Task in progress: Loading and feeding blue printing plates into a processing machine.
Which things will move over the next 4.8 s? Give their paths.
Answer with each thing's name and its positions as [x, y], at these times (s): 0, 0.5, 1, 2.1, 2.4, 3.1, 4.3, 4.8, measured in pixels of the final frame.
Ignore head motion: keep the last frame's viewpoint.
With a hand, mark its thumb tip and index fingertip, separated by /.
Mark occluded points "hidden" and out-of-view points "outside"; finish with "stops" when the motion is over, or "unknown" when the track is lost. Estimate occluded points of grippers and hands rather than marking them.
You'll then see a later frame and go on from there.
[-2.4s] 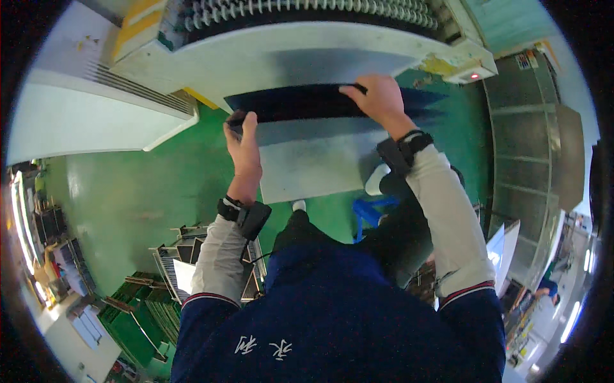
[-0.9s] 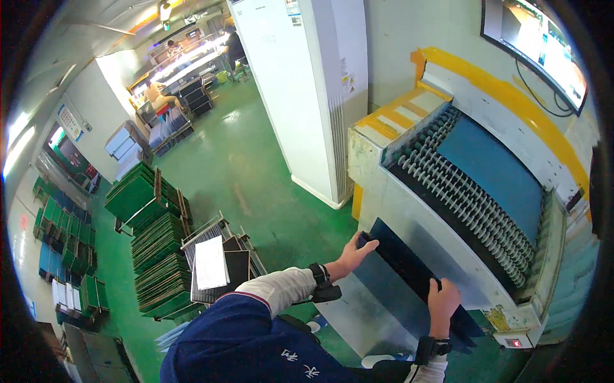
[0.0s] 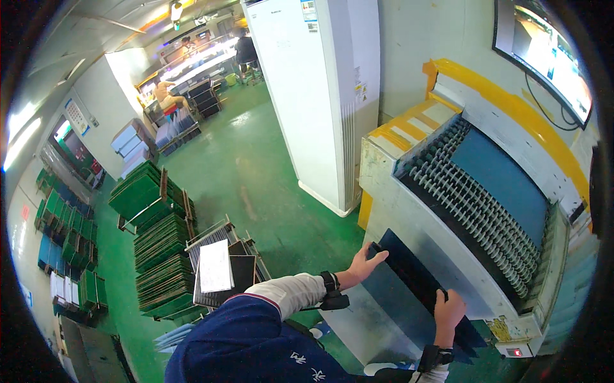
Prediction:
blue printing plate: [422, 276] [417, 283] [418, 282] [421, 276] [421, 276] [420, 277] [480, 228] [482, 225]
left hand: [385, 253]/[376, 245] [383, 256]/[375, 250] [382, 256]/[375, 249] [384, 253]/[376, 247] [382, 254]/[371, 245] [382, 256]/[370, 250] [369, 258]/[368, 254] [367, 259]/[367, 255]
right hand: [440, 291]/[447, 299] [434, 301]/[442, 306] [435, 300]/[443, 305] [437, 297]/[446, 293] [437, 296]/[445, 293] [436, 298]/[444, 295] [474, 284]/[471, 284] [465, 272]/[454, 274]

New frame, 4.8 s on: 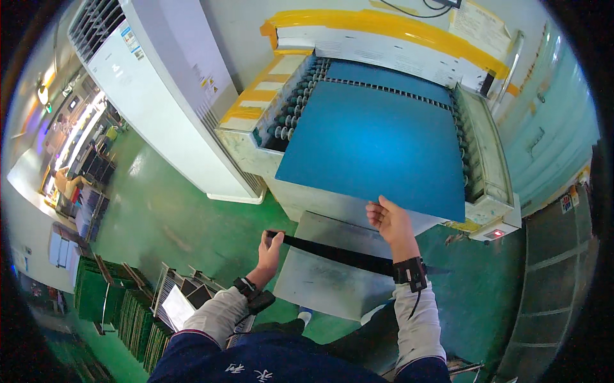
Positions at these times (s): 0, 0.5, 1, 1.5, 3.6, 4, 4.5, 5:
blue printing plate: [376, 144] [388, 138] [391, 132] [390, 127] [410, 111] stops
blue printing plate: [343, 255] [343, 250] [343, 247] [343, 245] [348, 237] stops
left hand: [280, 234]/[280, 231] [280, 229]/[280, 226] [281, 227]/[280, 223] [281, 225]/[280, 220] [280, 218]/[278, 216] stops
right hand: [382, 196]/[373, 203] [384, 192]/[375, 199] [381, 188]/[371, 191] [385, 187]/[372, 186] [364, 240]/[370, 240] stops

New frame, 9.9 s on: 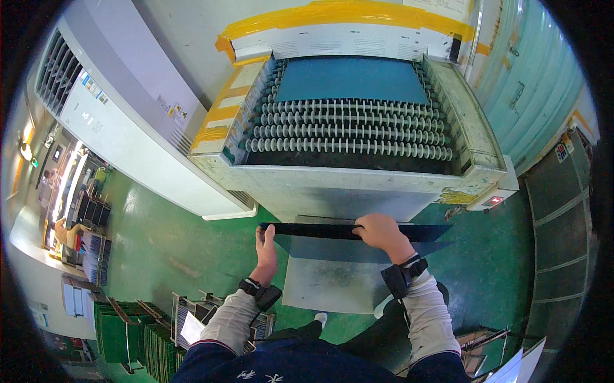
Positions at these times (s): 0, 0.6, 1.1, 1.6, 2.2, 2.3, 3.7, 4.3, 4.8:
blue printing plate: [338, 231] [338, 230] [338, 230] [339, 231] [338, 230] [339, 229] [349, 147] [350, 134] [349, 128]
left hand: [268, 226]/[266, 224] [268, 226]/[267, 222] [268, 226]/[267, 223] [269, 227]/[265, 224] [267, 229]/[263, 224] [268, 229]/[263, 224] [268, 238]/[270, 241] [268, 236]/[270, 239] [269, 232]/[271, 235]
right hand: [355, 231]/[360, 230] [355, 232]/[361, 230] [354, 232]/[361, 230] [355, 232]/[360, 231] [355, 231]/[360, 228] [355, 231]/[360, 228] [370, 192]/[371, 194] [358, 188]/[352, 195] [357, 180]/[348, 186]

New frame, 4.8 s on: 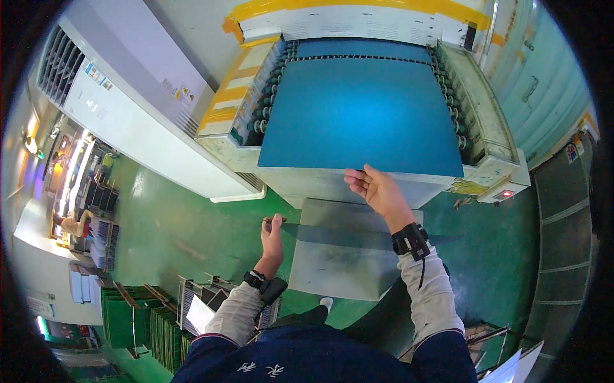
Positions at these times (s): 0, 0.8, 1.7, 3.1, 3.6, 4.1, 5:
blue printing plate: [361, 111] [370, 97] stops
blue printing plate: [347, 237] [350, 231] [349, 228] [375, 219] [357, 229] [349, 224] [350, 223]
left hand: [276, 216]/[279, 219] [270, 202]/[279, 212] [263, 201]/[271, 208] [261, 190]/[256, 183] [262, 194]/[261, 190] [263, 196]/[269, 201] [264, 197]/[270, 200]
right hand: [368, 165]/[359, 170] [364, 223]/[370, 221] [365, 224]/[368, 223] [360, 215]/[358, 211] [365, 219]/[365, 217] [363, 220]/[365, 217] [368, 219]/[367, 217]

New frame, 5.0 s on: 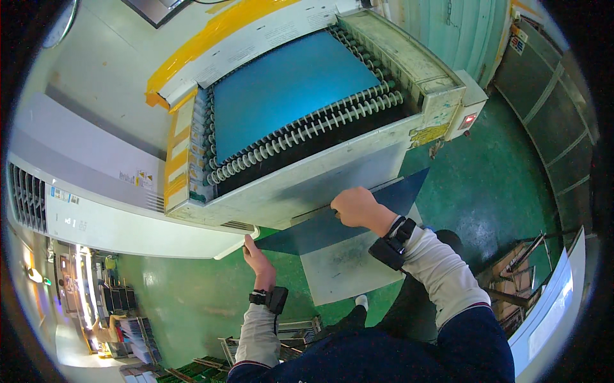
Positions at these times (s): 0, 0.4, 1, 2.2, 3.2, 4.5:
blue printing plate: [332, 224] [332, 225] [332, 226] [332, 230] [336, 225] [319, 159]
left hand: [245, 237]/[254, 237] [246, 237]/[254, 238] [245, 239]/[255, 241] [246, 243]/[256, 248] [236, 249]/[246, 242] [309, 291]/[313, 295]
right hand: [344, 213]/[343, 211] [345, 213]/[344, 212] [342, 216]/[343, 212] [341, 224]/[345, 217] [345, 215]/[348, 208] [355, 205]/[355, 204]

